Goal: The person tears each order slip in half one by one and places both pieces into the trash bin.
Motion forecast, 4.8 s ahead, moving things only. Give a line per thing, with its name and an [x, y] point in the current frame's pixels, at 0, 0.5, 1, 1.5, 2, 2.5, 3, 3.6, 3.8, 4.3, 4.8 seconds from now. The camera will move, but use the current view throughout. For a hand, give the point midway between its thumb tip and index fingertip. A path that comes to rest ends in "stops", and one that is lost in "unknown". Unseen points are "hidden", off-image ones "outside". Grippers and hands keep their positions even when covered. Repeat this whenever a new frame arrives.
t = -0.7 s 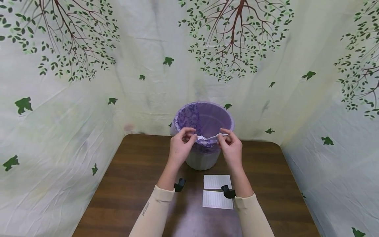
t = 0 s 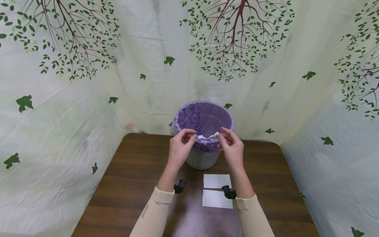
left hand: [191, 135] [186, 137] [183, 144] [188, 155] [193, 162] [199, 168] [202, 175] [205, 182] [206, 184] [210, 188] [212, 192]
right hand: [214, 132] [216, 134] [224, 143] [228, 154] [227, 164] [225, 174] [221, 181] [220, 188] [220, 189] stops

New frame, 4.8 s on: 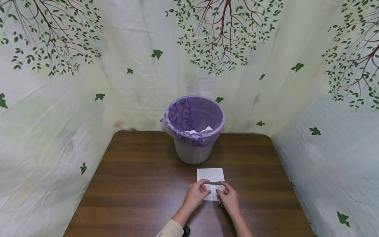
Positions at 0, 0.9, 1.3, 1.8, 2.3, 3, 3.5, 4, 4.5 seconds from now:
white lined order slip: [213, 193] [212, 193] [212, 193] [212, 195] [211, 196] [204, 192] [201, 187] [200, 184] [200, 182]
left hand: [204, 186] [205, 188] [205, 188] [205, 188] [205, 190] [199, 185] [197, 179] [195, 176] [195, 175]
right hand: [212, 186] [210, 187] [209, 189] [208, 189] [207, 189] [200, 186] [198, 180] [198, 177] [196, 176]

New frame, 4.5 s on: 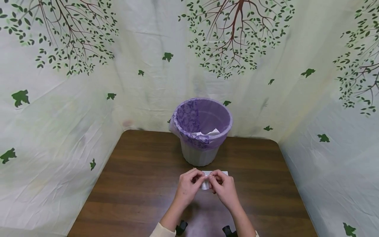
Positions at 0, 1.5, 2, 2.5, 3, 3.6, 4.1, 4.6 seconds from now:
white lined order slip: [207, 183] [204, 181] [204, 176] [209, 173] [214, 173] [216, 162] [215, 140] [214, 128]
torn half of white order slip: hidden hidden hidden [197, 178] [191, 177] [190, 168] [191, 145] [197, 128]
left hand: [201, 177] [196, 175] [194, 174] [192, 173] [186, 171] [184, 161] [184, 140] [190, 123]
right hand: [203, 177] [201, 175] [203, 175] [205, 176] [210, 175] [213, 165] [212, 143] [211, 128]

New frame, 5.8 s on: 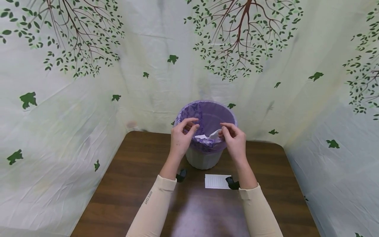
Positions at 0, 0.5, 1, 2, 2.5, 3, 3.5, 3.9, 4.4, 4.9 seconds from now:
white lined order slip: [216, 132] [223, 124] hidden hidden hidden hidden hidden hidden hidden hidden
left hand: [193, 123] [193, 124] [194, 125] [207, 146] [205, 154] [205, 159] [205, 163] [206, 165] [209, 168] [209, 171]
right hand: [216, 126] [217, 127] [218, 127] [227, 146] [224, 155] [222, 160] [222, 163] [221, 167] [220, 170] [219, 171]

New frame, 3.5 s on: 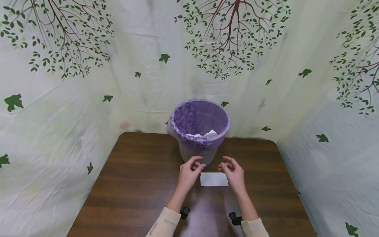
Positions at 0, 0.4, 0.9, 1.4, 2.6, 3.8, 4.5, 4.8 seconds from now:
left hand: [199, 161] [200, 163] [203, 166] [204, 169] [207, 170] [207, 176] stops
right hand: [216, 161] [216, 165] [215, 168] [213, 169] [212, 172] [211, 175] stops

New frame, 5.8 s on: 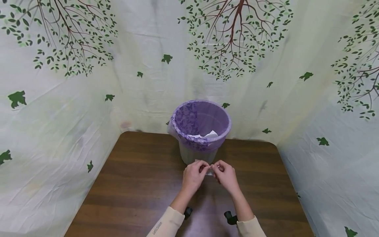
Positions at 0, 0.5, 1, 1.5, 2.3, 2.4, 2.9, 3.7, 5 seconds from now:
white lined order slip: [210, 171] [204, 170] [202, 170] [202, 170] [203, 168] [203, 168] [212, 162] [215, 162] [211, 129]
torn half of white order slip: hidden hidden hidden hidden hidden hidden [193, 159] [180, 155] [189, 124]
left hand: [203, 166] [197, 167] [195, 167] [195, 167] [193, 166] [193, 166] [187, 165] [180, 161] [190, 128]
right hand: [207, 168] [201, 168] [199, 168] [199, 168] [204, 164] [204, 164] [211, 163] [213, 160] [208, 127]

